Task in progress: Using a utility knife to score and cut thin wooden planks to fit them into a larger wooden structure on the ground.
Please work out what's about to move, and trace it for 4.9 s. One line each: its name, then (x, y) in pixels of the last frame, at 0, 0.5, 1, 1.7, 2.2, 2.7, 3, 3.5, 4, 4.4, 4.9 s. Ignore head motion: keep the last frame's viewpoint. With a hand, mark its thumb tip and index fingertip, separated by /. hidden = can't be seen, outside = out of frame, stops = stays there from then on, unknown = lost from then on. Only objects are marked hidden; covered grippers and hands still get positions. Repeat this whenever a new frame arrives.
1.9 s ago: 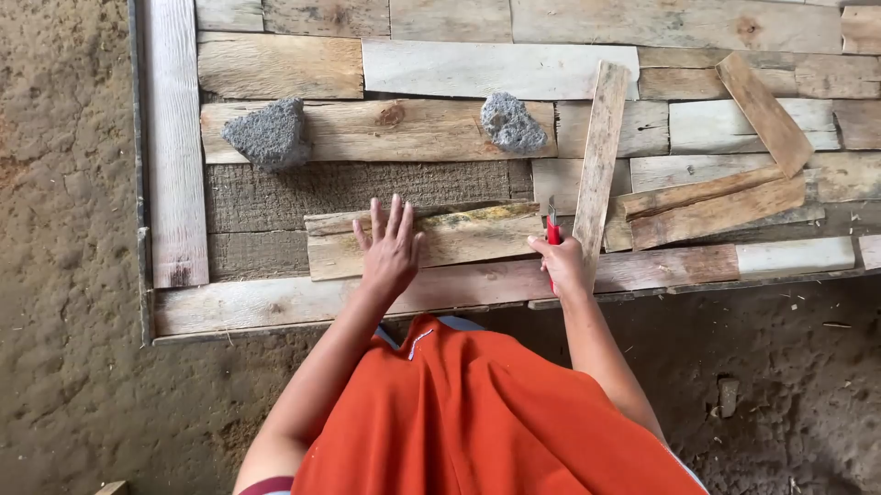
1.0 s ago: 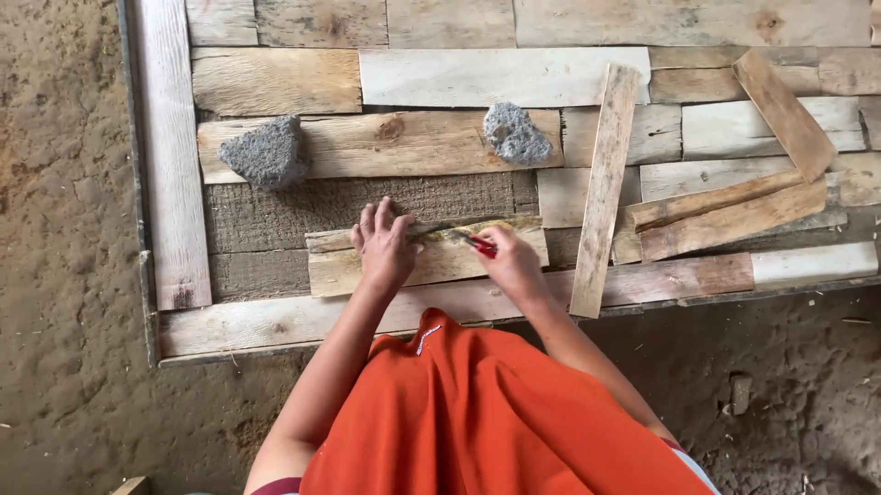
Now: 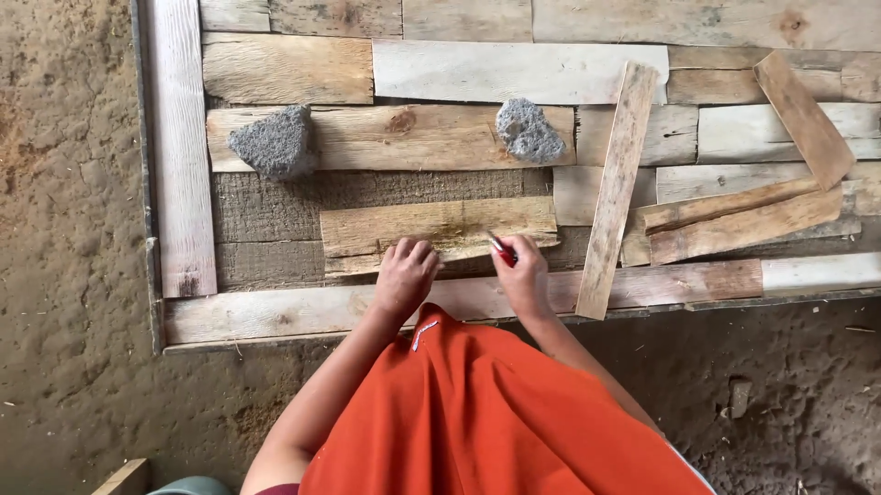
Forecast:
red utility knife: (505, 254) (465, 232) (463, 233) (604, 262) (609, 265) (498, 327) (494, 334) (450, 347) (447, 357) (442, 355) (437, 352)
long narrow wooden strip: (617, 190) (617, 190) (617, 190) (636, 211) (642, 203) (483, 225) (488, 224) (437, 253) (446, 263) (441, 255) (434, 253)
left hand: (437, 265)/(432, 259) (431, 244)/(412, 200) (428, 232)/(413, 198) (432, 230)/(429, 199) (430, 236)/(425, 199) (427, 237)/(425, 199) (419, 236)/(430, 207) (429, 243)/(429, 210) (432, 258)/(432, 222) (429, 255)/(427, 219) (433, 263)/(424, 216)
right hand: (491, 250)/(496, 244) (457, 247)/(468, 243) (455, 249)/(465, 244) (584, 259)/(620, 255) (590, 264)/(629, 248) (485, 332)/(507, 290) (479, 338)/(507, 297) (445, 356)/(462, 311) (440, 356)/(459, 311) (437, 354)/(455, 308) (426, 357)/(450, 310)

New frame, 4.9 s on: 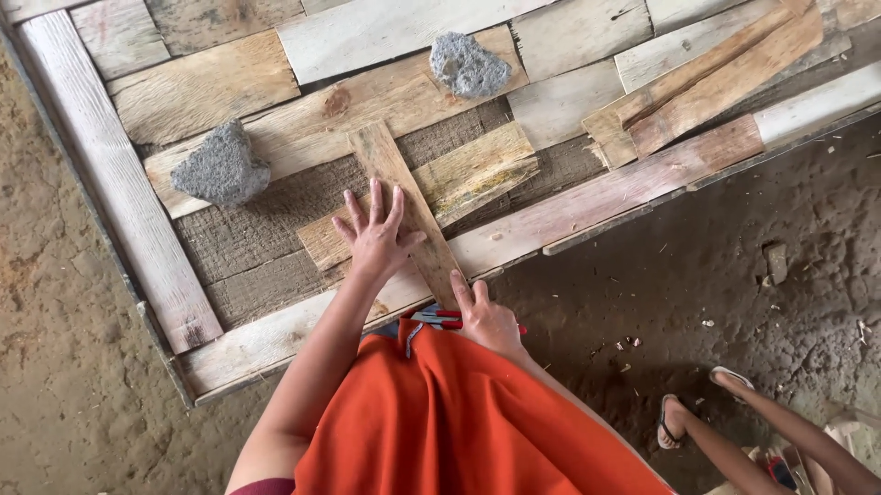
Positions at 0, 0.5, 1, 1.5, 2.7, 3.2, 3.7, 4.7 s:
red utility knife: (457, 320) (456, 322) (455, 321) (436, 268) (459, 250) (469, 255) (433, 204) (442, 228)
long narrow wooden strip: (418, 227) (419, 230) (418, 227) (423, 239) stops
left hand: (424, 235)/(400, 191) (422, 238)/(399, 192) (423, 239)/(399, 193) (420, 244)/(401, 194) (423, 251)/(413, 208) (426, 247)/(402, 198) stops
right hand: (448, 328)/(458, 275) (450, 334)/(457, 276) (447, 334)/(454, 274) (448, 275)/(420, 225) (437, 262)/(442, 227) (445, 253)/(457, 250) (434, 215)/(440, 198) (445, 243)/(449, 231)

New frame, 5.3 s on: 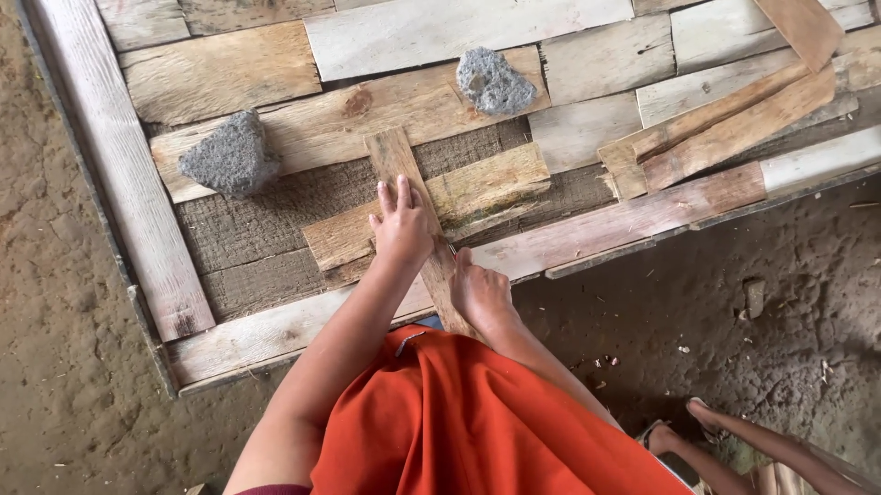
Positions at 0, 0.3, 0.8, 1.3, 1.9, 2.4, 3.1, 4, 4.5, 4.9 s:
red utility knife: (454, 256) (461, 265) (442, 199) (435, 193) (443, 219) (454, 252) (465, 243) (439, 223) (453, 259) (469, 263)
right hand: (458, 276)/(462, 269) (463, 283)/(466, 272) (441, 209)/(451, 198) (436, 204)/(443, 197) (453, 236)/(452, 230) (454, 269)/(457, 261) (463, 254)/(472, 244) (446, 238)/(451, 227) (458, 278)/(464, 267) (464, 271)/(475, 266)

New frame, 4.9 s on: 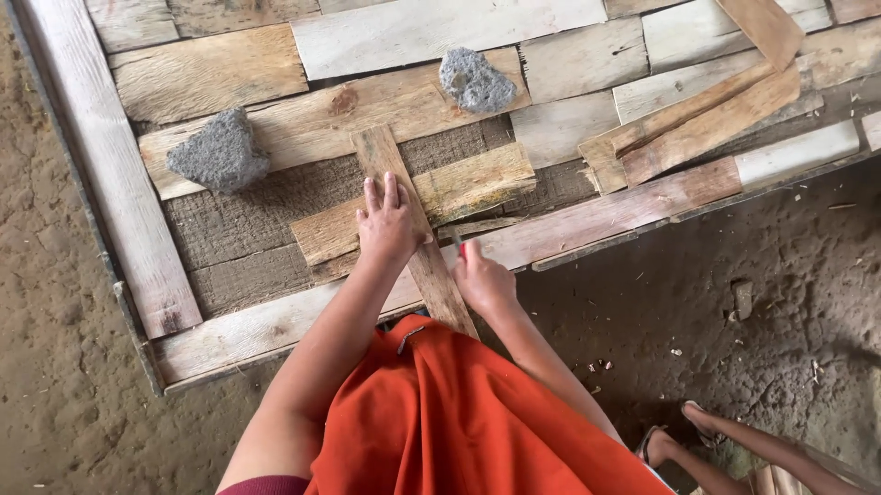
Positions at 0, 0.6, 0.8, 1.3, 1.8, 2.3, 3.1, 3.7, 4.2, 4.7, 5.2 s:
red utility knife: (463, 252) (479, 254) (536, 215) (530, 196) (525, 231) (515, 287) (515, 287) (515, 287) (515, 287) (527, 235) (510, 235)
long narrow wooden strip: (416, 237) (465, 210) (527, 173) (579, 147) stops
wide yellowish wooden plank: (414, 208) (414, 208) (420, 198) (422, 201) (385, 195) (379, 225) (379, 210) (354, 183) (413, 181) (381, 174) (341, 170)
short stained wooden offcut: hidden hidden hidden hidden hidden (454, 172) (529, 143) (432, 216) (386, 264) stops
thin wood sliver: (480, 227) (480, 227) (480, 227) (480, 227) (480, 227) (480, 227) (480, 227) (480, 227) (480, 227) (462, 219) (436, 204)
left hand: (427, 239)/(400, 187) (402, 222)/(386, 166) (419, 236)/(402, 170) (424, 239)/(396, 179) (374, 189)/(365, 170) (421, 208)/(392, 157) (344, 214)/(347, 216) (303, 204)/(319, 207) (348, 190)/(368, 193) (326, 190)/(340, 189) (286, 198)/(303, 195)
right hand: (458, 263)/(470, 258) (453, 267)/(486, 245) (503, 219)/(540, 204) (509, 198)/(525, 195) (452, 208)/(451, 207) (450, 177)/(436, 183) (461, 169)/(481, 164) (411, 253)/(423, 252) (492, 202)/(486, 177) (466, 232)/(464, 223) (434, 202)/(440, 201)

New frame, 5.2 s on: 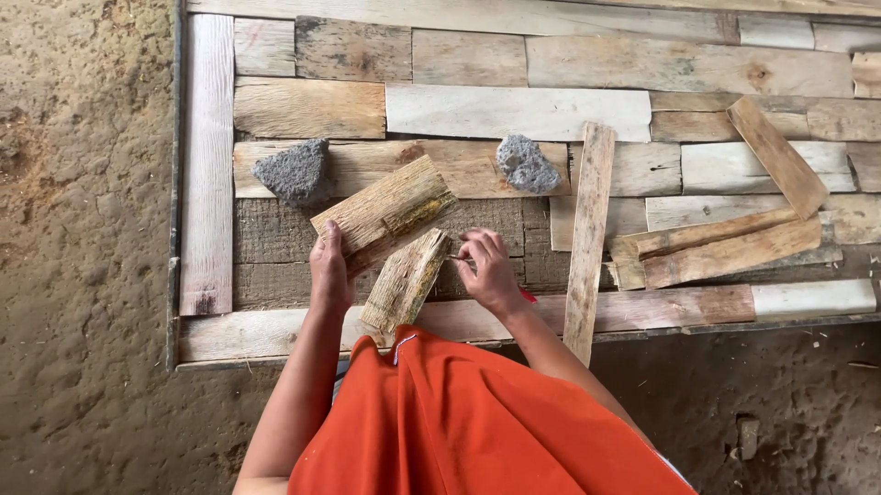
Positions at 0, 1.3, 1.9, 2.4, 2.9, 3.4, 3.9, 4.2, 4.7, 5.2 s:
red utility knife: (520, 293) (486, 282) stops
wide yellowish wooden plank: (384, 213) (381, 211) (423, 219) (478, 210) (480, 208) (493, 216) (495, 212) (493, 212) (492, 215) (503, 203)
short stained wooden offcut: (405, 285) (397, 277) (393, 299) (397, 271) stops
thin wood sliver: (458, 258) hidden hidden (453, 275) (441, 271) (455, 267) hidden hidden hidden hidden
left hand: (330, 226)/(343, 228) (321, 225)/(333, 228) (365, 217)/(364, 211) (430, 207)/(425, 192) (433, 199)/(426, 184) (450, 209)/(450, 202) (466, 215)/(442, 186) (464, 222)/(444, 192) (465, 227)/(443, 194) (469, 223)/(467, 187)
right hand: (456, 259)/(461, 258) (424, 282)/(420, 276) (435, 298)/(423, 277) (526, 278)/(518, 276) (476, 274)/(471, 266) (494, 271)/(489, 265) (520, 248)/(526, 228) (518, 246)/(524, 227) (520, 246)/(524, 228) (565, 234)/(561, 219)

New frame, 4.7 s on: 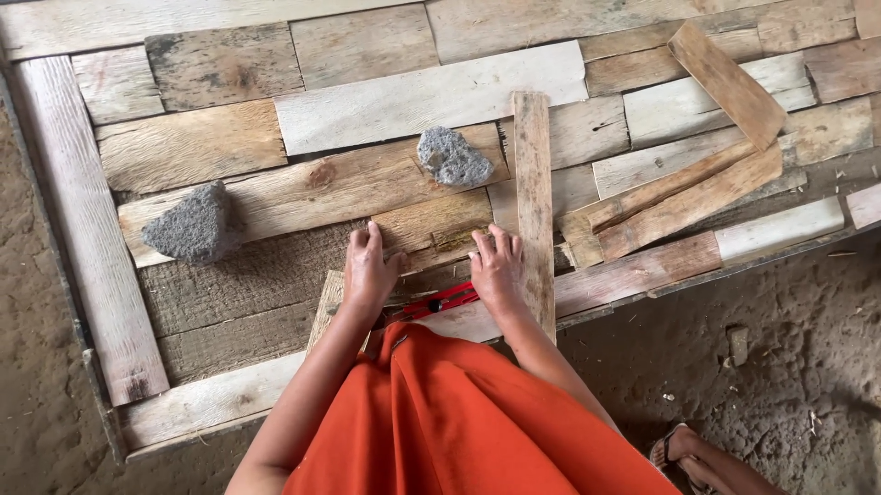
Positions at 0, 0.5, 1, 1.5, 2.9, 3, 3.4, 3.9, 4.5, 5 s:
long narrow wooden strip: (535, 216) (535, 216) (535, 216) (535, 216) (535, 216) (535, 216) (535, 216) (535, 216) (500, 258) (491, 254)
short stained wooden offcut: (329, 308) (329, 308) (329, 308) (329, 308) (252, 386) (210, 422) (177, 448) outside hidden hidden
left hand: (403, 256)/(372, 222) (404, 255)/(394, 216) (415, 259)/(418, 230) (368, 279)/(357, 244) (236, 399)/(208, 391) (195, 426)/(155, 434) (165, 449)/(85, 494) (239, 452)/(203, 451) (497, 353)/(487, 313) (516, 333)/(504, 319)
right hand: (472, 251)/(472, 233) (514, 235)/(507, 222) (480, 237)/(467, 219) (440, 259)/(437, 249) (326, 406)/(331, 386) (313, 421)/(312, 399) (263, 474)/(230, 457) (310, 433)/(294, 421) (525, 352)/(528, 345) (632, 286)/(651, 274)

